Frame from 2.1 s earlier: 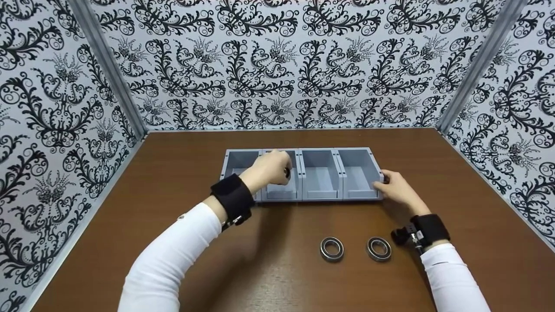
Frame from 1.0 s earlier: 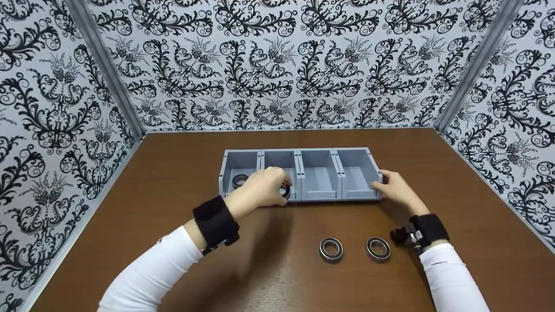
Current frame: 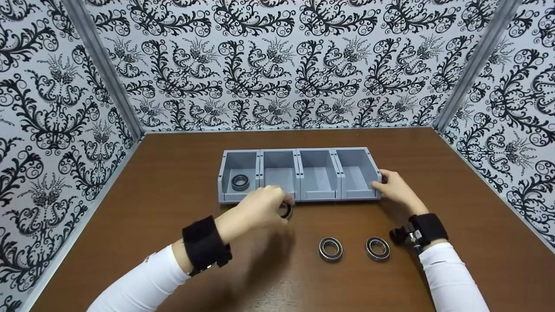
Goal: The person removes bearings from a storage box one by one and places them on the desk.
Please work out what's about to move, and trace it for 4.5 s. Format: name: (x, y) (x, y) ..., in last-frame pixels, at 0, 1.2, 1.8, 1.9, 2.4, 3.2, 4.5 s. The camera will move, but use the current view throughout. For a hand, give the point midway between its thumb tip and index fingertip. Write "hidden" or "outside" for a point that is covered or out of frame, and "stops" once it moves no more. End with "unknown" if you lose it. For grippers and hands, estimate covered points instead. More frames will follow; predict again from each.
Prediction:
metal ball bearing: (284, 210) (285, 236) (285, 246) (285, 247) stops
left hand: (289, 217) (290, 243) (291, 253) stops

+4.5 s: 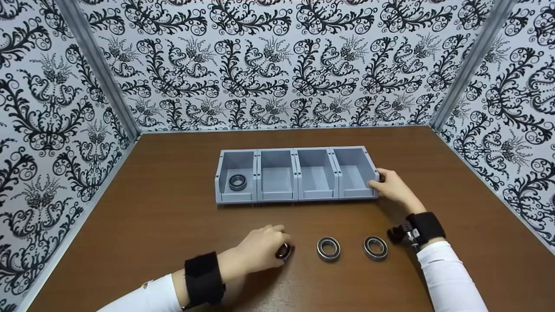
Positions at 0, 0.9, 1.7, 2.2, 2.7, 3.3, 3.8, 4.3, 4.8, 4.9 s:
left hand: (288, 256) (280, 255) (267, 228) (258, 207) (251, 194) (247, 182) (248, 178) (247, 179) stops

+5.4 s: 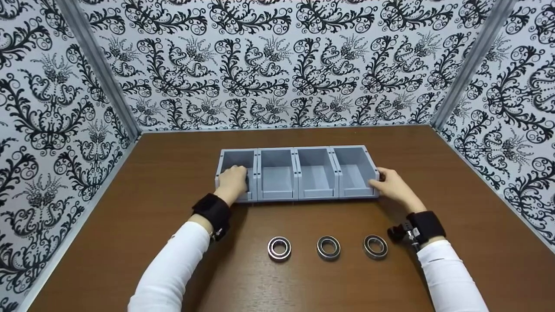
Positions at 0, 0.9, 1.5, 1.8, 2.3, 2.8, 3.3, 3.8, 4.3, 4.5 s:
metal ball bearing: (244, 180) (244, 180) (244, 179) (244, 177) (244, 174) (245, 172) (243, 169) (243, 166) stops
left hand: (244, 182) (246, 183) (245, 183) (245, 182) (245, 182) (246, 180) (246, 177) (247, 173) (249, 170) (249, 168)

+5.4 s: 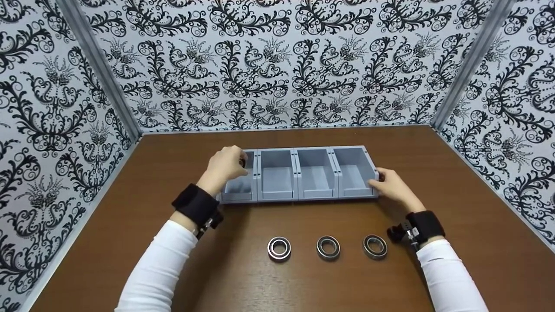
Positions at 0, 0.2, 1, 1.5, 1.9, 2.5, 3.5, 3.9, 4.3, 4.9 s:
metal ball bearing: (241, 162) (240, 163) (238, 171) (236, 177) (235, 184) (235, 194) (233, 209) (233, 215) (234, 220) (233, 230)
left hand: (248, 168) (246, 169) (244, 175) (244, 182) (242, 188) (242, 198) (238, 216) (240, 222) (242, 229) (241, 237)

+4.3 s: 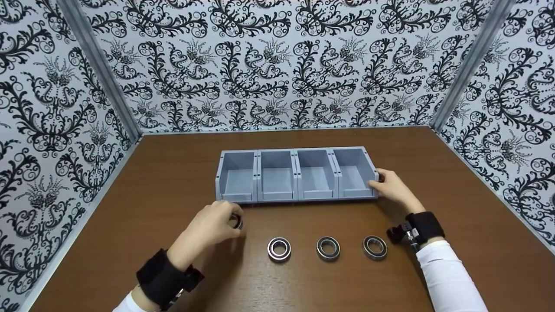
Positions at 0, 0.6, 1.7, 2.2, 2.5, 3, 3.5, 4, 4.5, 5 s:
metal ball bearing: (234, 221) (233, 230) (232, 246) (233, 248) stops
left hand: (242, 229) (241, 238) (238, 254) (239, 256) (239, 256) (239, 258) stops

